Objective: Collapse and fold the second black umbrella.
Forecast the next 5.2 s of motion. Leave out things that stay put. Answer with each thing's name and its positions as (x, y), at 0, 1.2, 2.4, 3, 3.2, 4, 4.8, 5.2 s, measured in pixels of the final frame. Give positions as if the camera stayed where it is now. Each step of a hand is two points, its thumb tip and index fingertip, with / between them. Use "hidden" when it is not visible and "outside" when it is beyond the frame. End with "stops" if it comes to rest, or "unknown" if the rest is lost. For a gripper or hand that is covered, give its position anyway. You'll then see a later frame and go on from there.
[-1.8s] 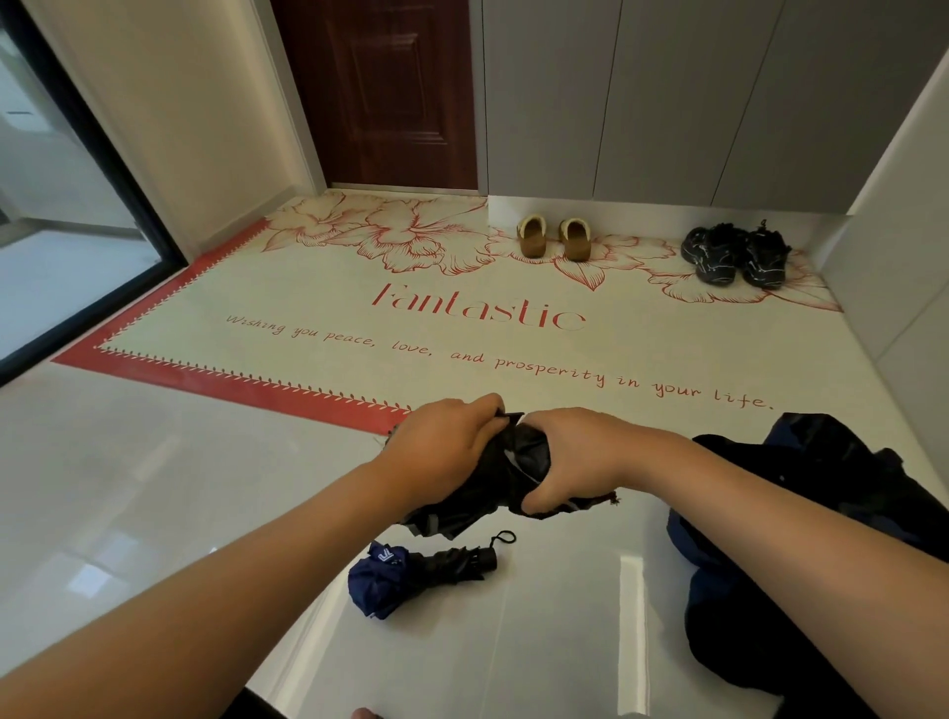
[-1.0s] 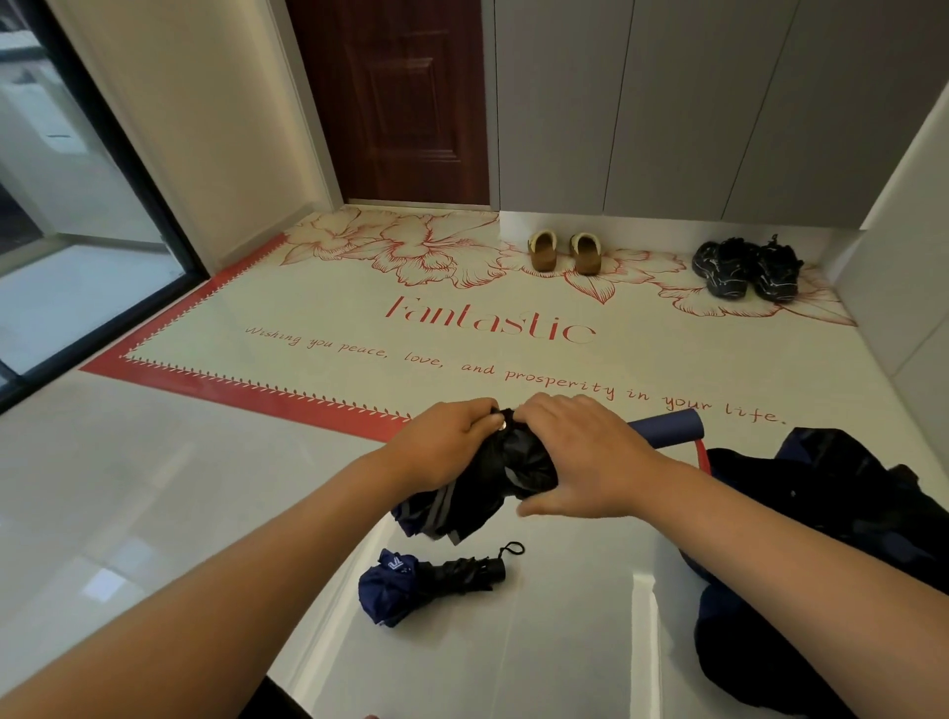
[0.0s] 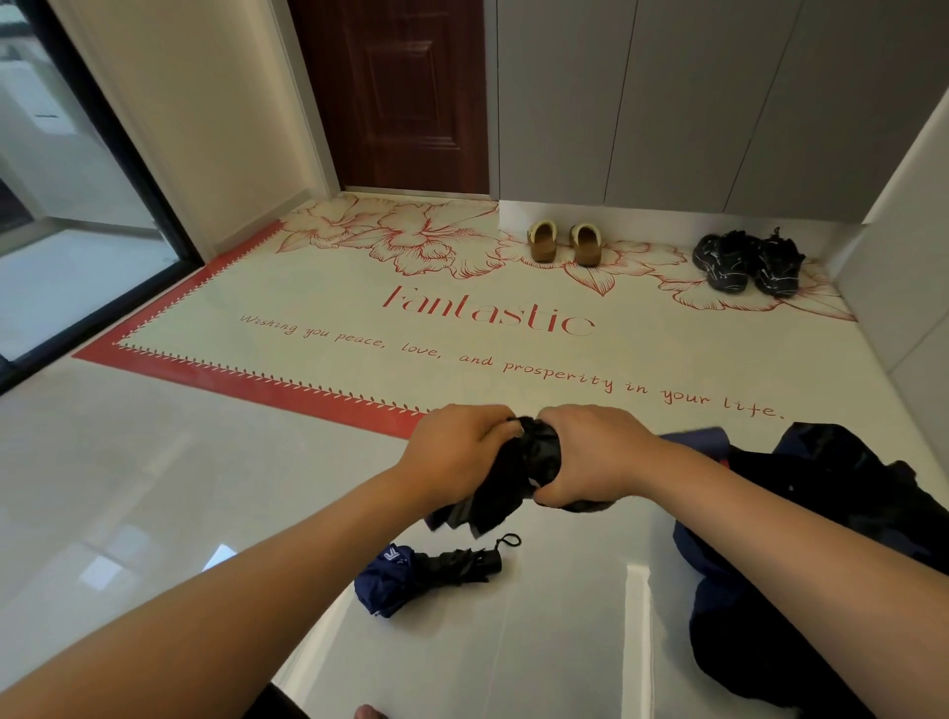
black umbrella with blue handle: (526, 460) (481, 459) (473, 403) (473, 417) (471, 413) (483, 414) (498, 472) (514, 493)
left hand: (514, 416)/(506, 444) (479, 434)/(474, 465) (475, 447)/(459, 403) (484, 452)/(468, 424) (482, 445)/(468, 421) (492, 447)/(473, 408) (476, 490)/(490, 441) (458, 478)/(457, 449)
right hand: (533, 495)/(544, 451) (493, 484)/(480, 422) (506, 410)/(505, 418) (506, 417)/(500, 424) (515, 419)/(506, 417) (505, 415)/(501, 414) (526, 526)/(504, 432) (532, 525)/(535, 479)

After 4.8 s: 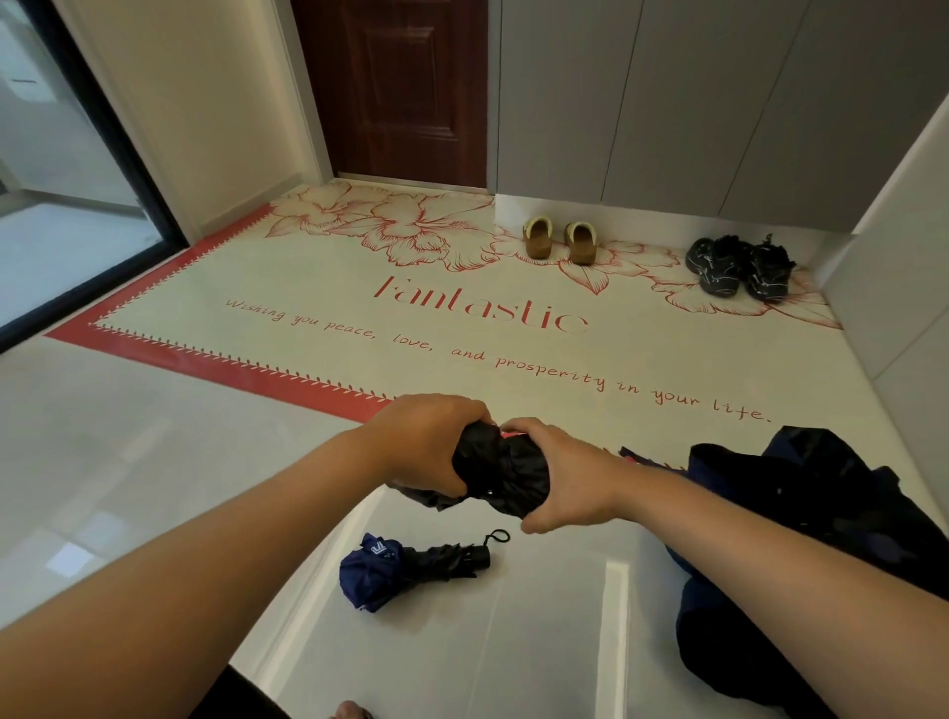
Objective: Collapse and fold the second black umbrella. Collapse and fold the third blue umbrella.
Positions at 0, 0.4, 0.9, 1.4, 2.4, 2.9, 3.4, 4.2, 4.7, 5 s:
black umbrella with blue handle: (497, 467) (508, 489) (511, 504) (499, 502) (498, 517) stops
small navy and black umbrella: (408, 568) (408, 568) (409, 556) (441, 509) (454, 522) stops
large blue umbrella with black lining: (813, 556) (813, 556) (813, 556) (813, 556) (778, 582) (710, 530) (665, 374) (549, 294) (543, 311) (533, 309)
left hand: (473, 485)/(488, 436) (451, 473)/(451, 443) (439, 572)/(453, 544) (433, 568)/(455, 554) (775, 528)/(777, 494) (779, 527)/(764, 493) (672, 293)/(686, 258) (473, 197)/(435, 152) (530, 307)/(522, 325) (534, 302)/(536, 310)
right hand: (523, 523)/(502, 427) (525, 522)/(528, 476) (511, 528)/(532, 505) (481, 518)/(513, 492) (849, 528)/(856, 517) (802, 491)/(840, 513) (775, 369)/(762, 374) (610, 354)/(583, 325) (591, 358)/(563, 336) (588, 382)/(568, 368)

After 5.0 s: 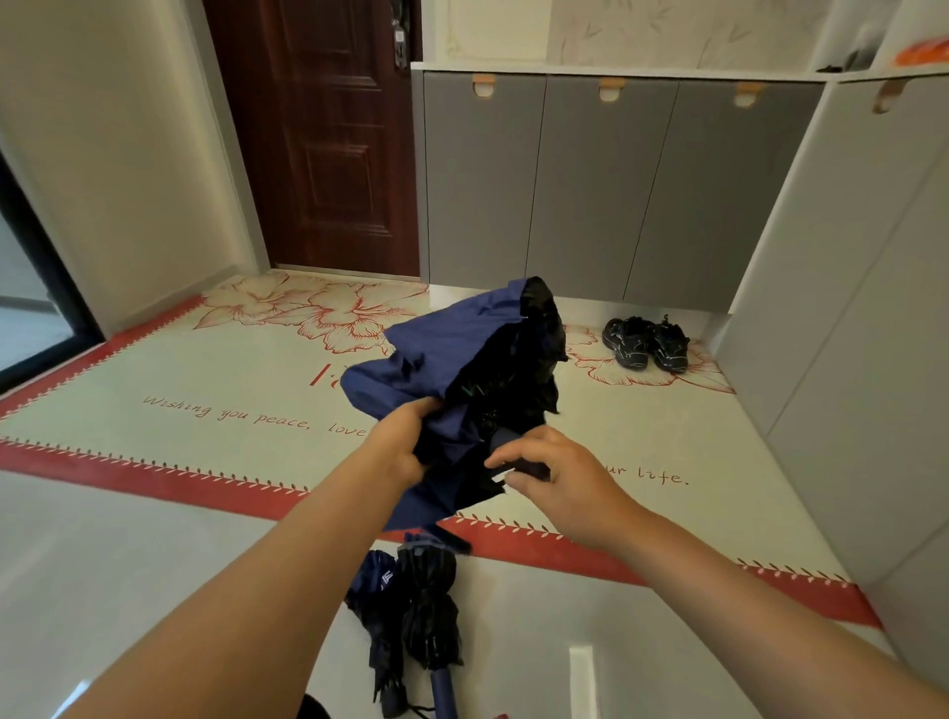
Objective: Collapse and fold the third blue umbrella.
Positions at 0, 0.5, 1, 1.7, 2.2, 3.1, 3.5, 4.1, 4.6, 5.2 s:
large blue umbrella with black lining: (463, 397) (492, 417) (523, 426) (495, 501) (485, 490) (512, 474) (538, 463) (495, 485) (473, 461) (499, 448)
left hand: (455, 400)/(459, 406) (498, 425)/(469, 395) (565, 476)/(546, 411) (522, 471)/(504, 388) (493, 423)/(473, 399) (460, 432)/(458, 379) (560, 439)/(530, 395) (501, 399)/(487, 391) (455, 377)/(434, 371) (471, 431)/(464, 433)
right hand: (505, 473)/(485, 462) (522, 412)/(546, 387) (561, 424)/(569, 410) (558, 453)/(546, 446) (549, 416)/(554, 384) (554, 454)/(561, 417) (550, 437)/(564, 406) (502, 465)/(525, 386) (503, 495)/(519, 389) (535, 472)/(551, 370)

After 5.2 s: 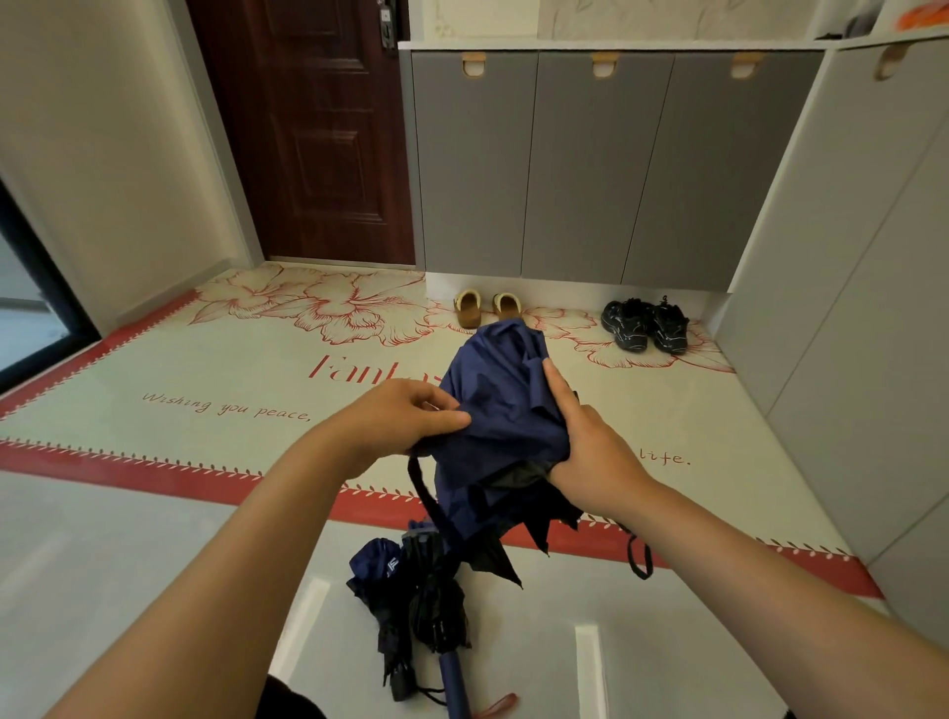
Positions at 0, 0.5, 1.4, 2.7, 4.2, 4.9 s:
large blue umbrella with black lining: (500, 433) (518, 424) (514, 409) (474, 441) (484, 437) (494, 421)
left hand: (470, 416)/(464, 419) (443, 403)/(436, 415) (432, 384)/(429, 395) (443, 366)/(438, 383) (450, 368)/(440, 391) (464, 412)/(486, 415)
right hand: (537, 456)/(550, 353) (566, 443)/(576, 346) (549, 448)/(576, 351) (529, 490)/(527, 384) (541, 450)/(544, 378) (510, 466)/(527, 396)

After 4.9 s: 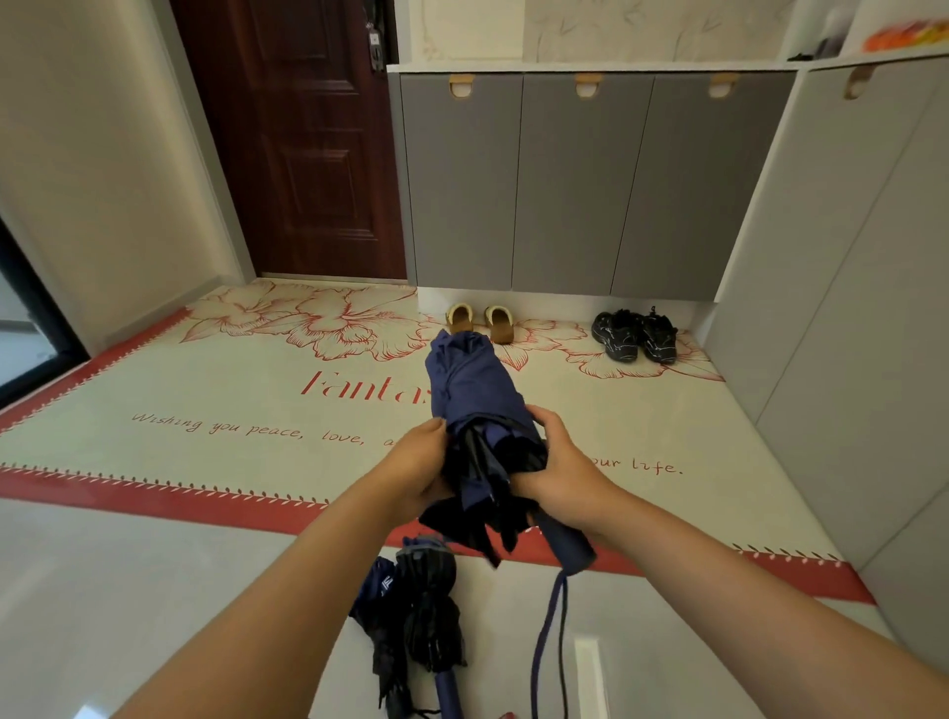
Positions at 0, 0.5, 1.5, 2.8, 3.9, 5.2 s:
large blue umbrella with black lining: (485, 437) (489, 402) (492, 417) (499, 426) (488, 408) (503, 404)
left hand: (455, 429)/(477, 431) (464, 389)/(474, 406) (459, 403)/(465, 413) (451, 397)/(445, 422) (463, 394)/(460, 415) (476, 406)/(494, 418)
right hand: (501, 482)/(517, 412) (497, 473)/(524, 377) (506, 504)/(504, 499) (526, 463)/(552, 363) (519, 454)/(516, 368) (522, 455)/(503, 454)

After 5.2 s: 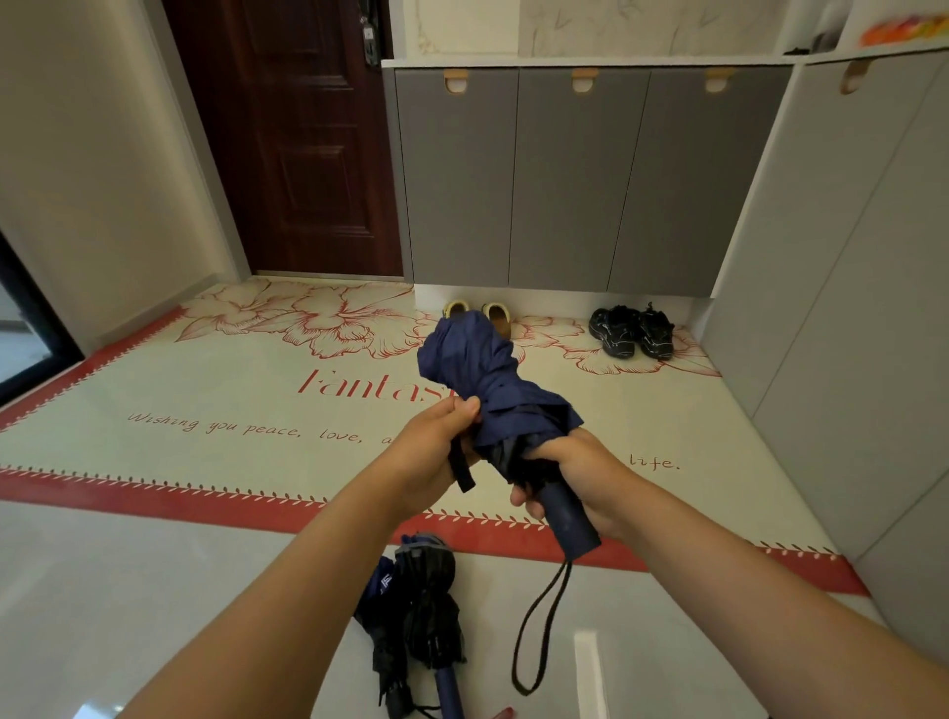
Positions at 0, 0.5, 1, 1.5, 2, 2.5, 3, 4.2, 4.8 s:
large blue umbrella with black lining: (501, 403) (485, 412) (492, 398) (508, 387) (486, 408) (491, 391) (503, 374) (479, 469) (478, 502)
left hand: (474, 405)/(492, 417) (474, 400)/(480, 425) (489, 398)/(491, 420) (474, 388)/(493, 403) (475, 394)/(484, 405) (475, 395)/(490, 396) (467, 377)/(486, 376) (511, 444)/(498, 441) (516, 512)/(511, 471)
right hand: (520, 454)/(501, 453) (498, 483)/(514, 390) (515, 450)/(523, 415) (519, 452)/(520, 421) (497, 475)/(526, 394) (499, 450)/(518, 390) (499, 448)/(507, 416) (504, 446)/(482, 413) (512, 493)/(500, 471)

